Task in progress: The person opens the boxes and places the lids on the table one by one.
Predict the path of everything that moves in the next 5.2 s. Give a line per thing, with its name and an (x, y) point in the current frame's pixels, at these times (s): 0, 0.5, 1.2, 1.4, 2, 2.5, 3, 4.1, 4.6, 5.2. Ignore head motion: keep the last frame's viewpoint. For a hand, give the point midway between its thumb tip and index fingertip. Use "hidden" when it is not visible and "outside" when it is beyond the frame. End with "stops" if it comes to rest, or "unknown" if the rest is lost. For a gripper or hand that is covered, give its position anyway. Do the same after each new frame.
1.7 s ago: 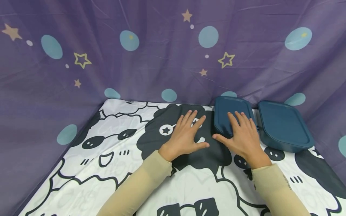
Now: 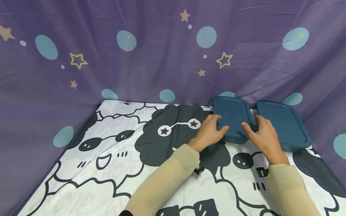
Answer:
left hand: (220, 121) (214, 119) (211, 121) (211, 121) (211, 121) (212, 122) (212, 122) (209, 122) stops
right hand: (247, 119) (247, 121) (250, 125) (249, 126) (249, 125) (250, 125) (249, 126) (247, 128) (245, 129) (243, 129)

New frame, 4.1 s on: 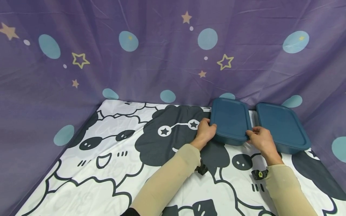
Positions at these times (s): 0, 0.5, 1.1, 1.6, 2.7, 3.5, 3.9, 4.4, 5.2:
dark blue plastic box: (230, 141) (229, 142) (228, 142) (227, 142) (224, 142) (222, 142) (221, 143) (220, 143) (218, 143)
dark blue box lid: (230, 118) (229, 119) (228, 119) (227, 119) (224, 119) (222, 119) (221, 120) (220, 119) (219, 120)
left hand: (209, 123) (208, 124) (206, 124) (205, 123) (203, 124) (200, 125) (200, 125) (199, 126) (197, 126)
right hand: (246, 129) (245, 130) (243, 131) (242, 130) (240, 131) (237, 131) (237, 132) (236, 132) (233, 131)

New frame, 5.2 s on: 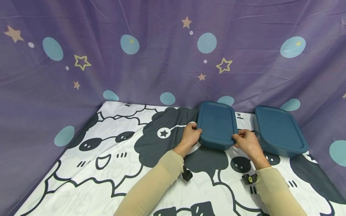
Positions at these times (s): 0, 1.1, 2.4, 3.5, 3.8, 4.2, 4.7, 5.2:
dark blue plastic box: (216, 145) (211, 145) (205, 145) (202, 145) (201, 145) (199, 144) (196, 144) (195, 143)
dark blue box lid: (217, 122) (211, 122) (206, 121) (202, 121) (201, 121) (199, 121) (197, 121) (196, 120)
left hand: (196, 128) (189, 128) (184, 128) (180, 128) (180, 128) (178, 128) (176, 128) (174, 128)
right hand: (232, 134) (226, 134) (220, 133) (216, 133) (215, 132) (214, 132) (212, 132) (210, 132)

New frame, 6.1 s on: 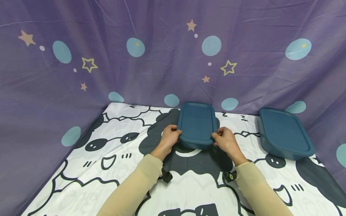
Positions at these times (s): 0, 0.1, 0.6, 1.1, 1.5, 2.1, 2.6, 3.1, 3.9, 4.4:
dark blue plastic box: (196, 145) (195, 145) (194, 145) (192, 145) (190, 145) (187, 145) (184, 144) (182, 144) (177, 143) (174, 143)
dark blue box lid: (197, 122) (196, 122) (195, 122) (193, 122) (191, 122) (188, 122) (186, 121) (184, 121) (179, 121) (177, 120)
left hand: (176, 129) (176, 129) (174, 130) (172, 130) (170, 130) (168, 129) (165, 129) (162, 129) (158, 128) (155, 128)
right hand: (211, 133) (211, 133) (209, 133) (207, 133) (205, 132) (202, 132) (199, 132) (197, 132) (191, 132) (189, 131)

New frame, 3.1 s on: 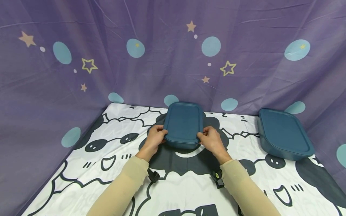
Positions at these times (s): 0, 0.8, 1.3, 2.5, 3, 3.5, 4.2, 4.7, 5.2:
dark blue plastic box: (182, 145) (177, 144) (174, 144) (166, 143) (164, 143) (162, 143) (159, 142) (157, 142) (156, 142)
dark blue box lid: (184, 122) (179, 121) (176, 121) (169, 121) (167, 121) (165, 120) (162, 120) (160, 120) (159, 120)
left hand: (162, 129) (158, 129) (155, 128) (147, 128) (145, 128) (143, 127) (140, 127) (138, 127) (136, 127)
right hand: (197, 132) (191, 132) (188, 132) (181, 131) (178, 131) (177, 131) (173, 131) (171, 130) (170, 130)

